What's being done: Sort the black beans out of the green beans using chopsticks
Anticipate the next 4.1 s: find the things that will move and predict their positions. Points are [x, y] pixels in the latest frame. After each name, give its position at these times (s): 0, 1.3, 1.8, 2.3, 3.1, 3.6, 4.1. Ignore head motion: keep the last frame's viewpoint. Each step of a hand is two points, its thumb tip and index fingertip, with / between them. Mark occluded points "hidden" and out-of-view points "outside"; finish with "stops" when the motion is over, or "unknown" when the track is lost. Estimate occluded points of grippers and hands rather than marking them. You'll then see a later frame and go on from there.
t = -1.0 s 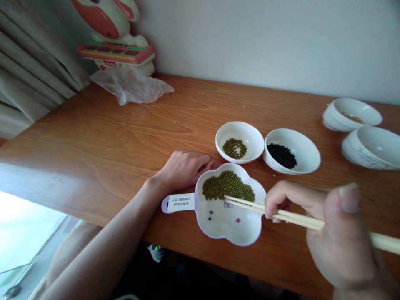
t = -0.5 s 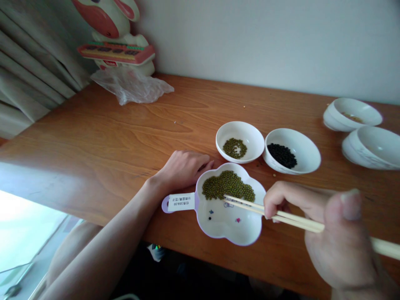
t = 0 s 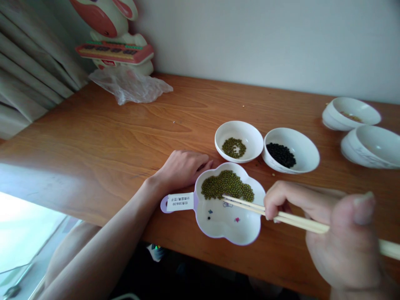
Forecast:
pair of wooden chopsticks: hidden [314, 222] [316, 224] [317, 226] [318, 227] [314, 234] [315, 235]

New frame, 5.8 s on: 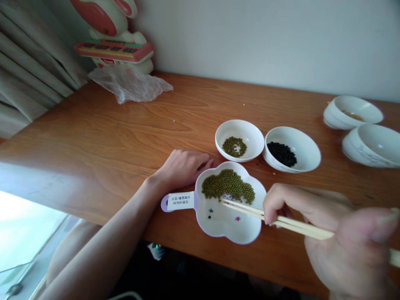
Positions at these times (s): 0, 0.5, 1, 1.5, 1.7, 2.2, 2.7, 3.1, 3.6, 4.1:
right hand: [387, 224]/[274, 231] [369, 229]/[269, 230] [382, 238]/[276, 234] [376, 225]/[276, 228] [359, 223]/[273, 229] [379, 222]/[276, 230] [352, 208]/[274, 230] [399, 212]/[287, 230] [381, 214]/[284, 228] [349, 197]/[282, 228]

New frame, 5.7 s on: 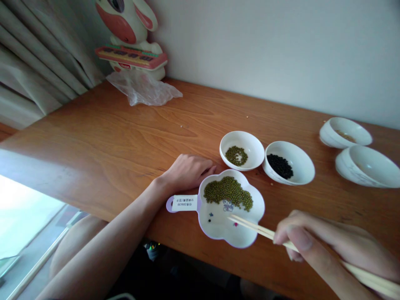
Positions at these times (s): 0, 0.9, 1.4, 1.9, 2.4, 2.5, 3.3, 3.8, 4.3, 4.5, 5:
pair of wooden chopsticks: [322, 257] hidden hidden hidden [310, 236] [311, 239] [312, 231] [310, 229] [304, 232] [304, 233] [303, 228]

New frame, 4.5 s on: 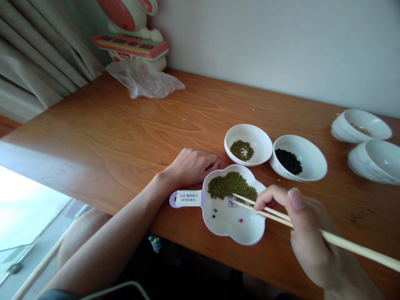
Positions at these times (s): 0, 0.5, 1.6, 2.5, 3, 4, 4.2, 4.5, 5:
pair of wooden chopsticks: [322, 234] [319, 229] [321, 222] [314, 217] [313, 217] [312, 221] [313, 223] [311, 227] [310, 228]
right hand: [289, 193]/[261, 217] [285, 192]/[261, 217] [296, 182]/[256, 201] [299, 181]/[251, 201] [292, 179]/[251, 202] [291, 181]/[251, 203] [297, 183]/[250, 202] [291, 187]/[249, 204] [283, 187]/[248, 203]

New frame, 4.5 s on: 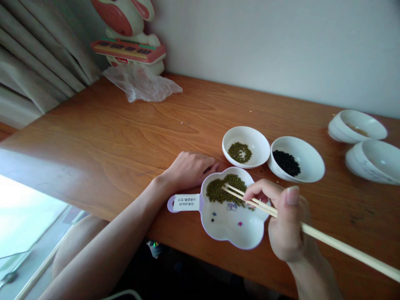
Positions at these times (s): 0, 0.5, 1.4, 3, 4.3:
pair of wooden chopsticks: [309, 231] [309, 231] [339, 199] [308, 261] [296, 257]
left hand: [218, 166]/[207, 173] [218, 166]/[206, 173] [217, 167]/[207, 173] [173, 178]/[174, 192] [189, 195]/[186, 203]
right hand: [288, 190]/[248, 207] [281, 190]/[246, 207] outside/[304, 178] [283, 240]/[288, 220] [274, 241]/[272, 222]

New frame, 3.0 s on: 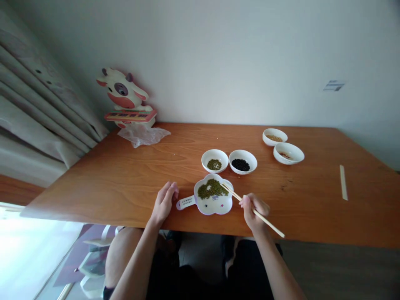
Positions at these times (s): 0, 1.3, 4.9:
left hand: [177, 186]/[178, 196] [187, 196]/[186, 203] [182, 201]/[180, 194]

